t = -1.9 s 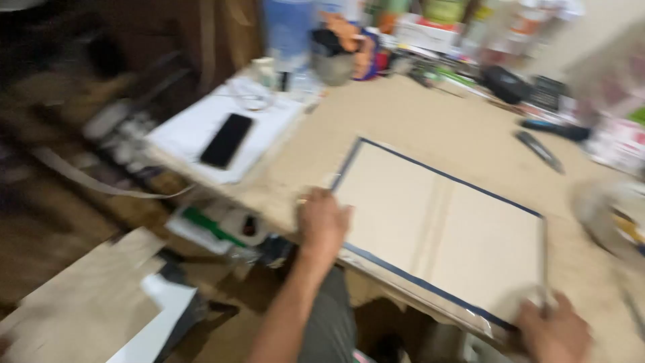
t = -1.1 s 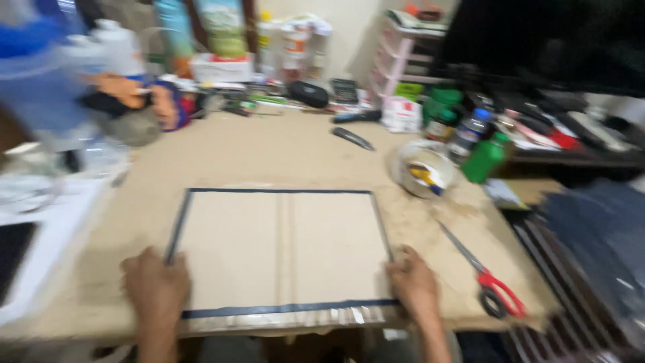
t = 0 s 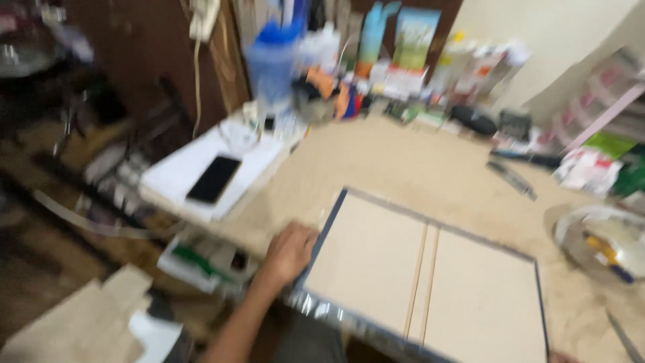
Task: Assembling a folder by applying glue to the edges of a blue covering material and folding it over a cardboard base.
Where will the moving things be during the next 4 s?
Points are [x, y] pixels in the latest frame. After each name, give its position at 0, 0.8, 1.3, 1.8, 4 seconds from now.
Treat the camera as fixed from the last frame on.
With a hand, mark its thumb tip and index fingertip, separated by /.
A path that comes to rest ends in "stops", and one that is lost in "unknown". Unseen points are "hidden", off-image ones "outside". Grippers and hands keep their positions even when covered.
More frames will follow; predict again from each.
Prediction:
red and black scissors: [625, 339] [625, 339] [625, 339] [625, 339] outside
left hand: [310, 239]/[315, 244] [309, 246]/[316, 242] [289, 283]/[282, 263] [288, 285]/[292, 270] [287, 296]/[289, 306]

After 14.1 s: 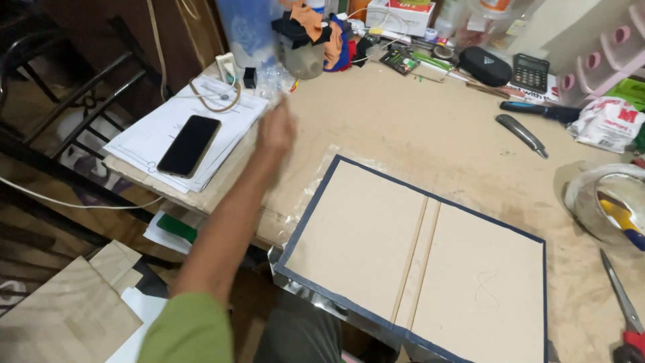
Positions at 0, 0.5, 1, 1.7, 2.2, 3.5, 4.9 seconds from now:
blue-edged cardboard folder with clear plastic cover: [416, 264] [416, 264] [416, 265] [411, 262] [412, 259] [422, 235] [421, 227]
yellow and blue glue brush: [621, 219] [621, 219] [621, 219] [621, 219] [621, 219] [621, 219] outside
round pot of white glue: [613, 205] [613, 205] [613, 205] [613, 205] [613, 205] [613, 205] [637, 209]
left hand: [292, 120]/[289, 117] [314, 178]/[285, 163] [335, 207]/[300, 207] [332, 201]/[303, 187] [310, 196]/[301, 189] [321, 178]/[313, 174] [589, 193]/[579, 203]

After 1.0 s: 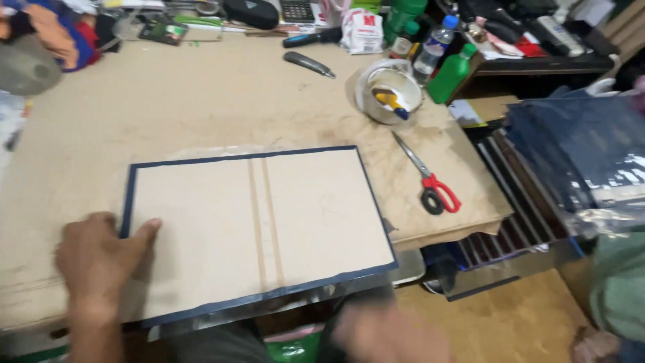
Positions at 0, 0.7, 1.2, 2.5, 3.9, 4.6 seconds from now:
blue-edged cardboard folder with clear plastic cover: [265, 226] [264, 225] [263, 223] [265, 195] [259, 191] [259, 191]
yellow and blue glue brush: [390, 102] [390, 102] [390, 102] [390, 102] [407, 70] [437, 78]
left hand: [158, 220]/[118, 243] [153, 215]/[112, 219] [122, 225]/[108, 223] [128, 198]/[113, 199] [367, 94]/[366, 104] [370, 82]/[367, 95]

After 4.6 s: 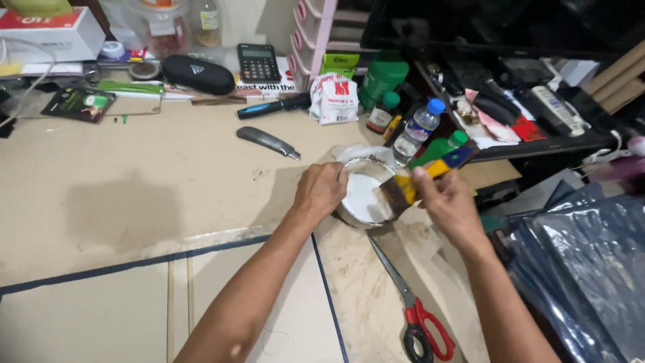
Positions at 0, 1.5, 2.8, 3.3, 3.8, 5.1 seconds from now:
yellow and blue glue brush: [423, 176] outside outside outside outside outside
left hand: [342, 171]/[340, 182] outside/[229, 309] outside/[227, 307] outside/[224, 311] outside/[212, 337] outside/[166, 340]
right hand: [427, 176]/[428, 180] outside outside outside outside outside

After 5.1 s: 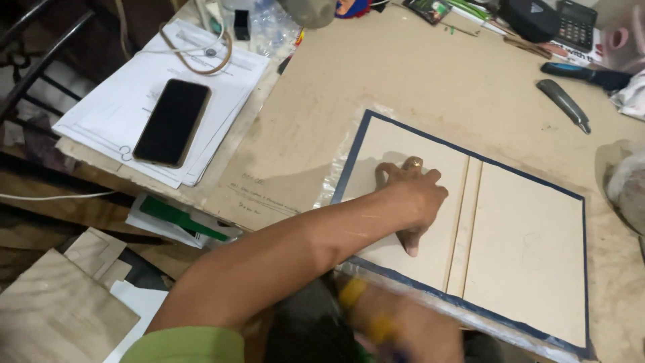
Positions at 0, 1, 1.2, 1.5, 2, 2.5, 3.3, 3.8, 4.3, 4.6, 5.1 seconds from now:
blue-edged cardboard folder with clear plastic cover: [462, 228] [462, 228] [462, 228] [462, 228] [462, 228] [462, 228] [462, 228] [462, 228] [462, 228] [484, 233] [473, 229]
yellow and blue glue brush: [371, 318] [331, 281] [346, 306] [372, 348] outside outside outside outside outside outside outside
left hand: [410, 261]/[432, 205] [410, 261]/[430, 201] [403, 254]/[434, 200] [409, 269]/[429, 203] [459, 272]/[437, 196] [466, 282]/[440, 187] [462, 279]/[495, 253] [473, 287]/[497, 252] [469, 297]/[492, 252] [453, 337]/[504, 255] [470, 307]/[490, 259]
right hand: [368, 300]/[377, 264] [329, 321]/[324, 291] outside/[333, 328] [406, 307]/[414, 311] outside outside outside outside outside/[558, 341] outside [640, 315]/[637, 294]

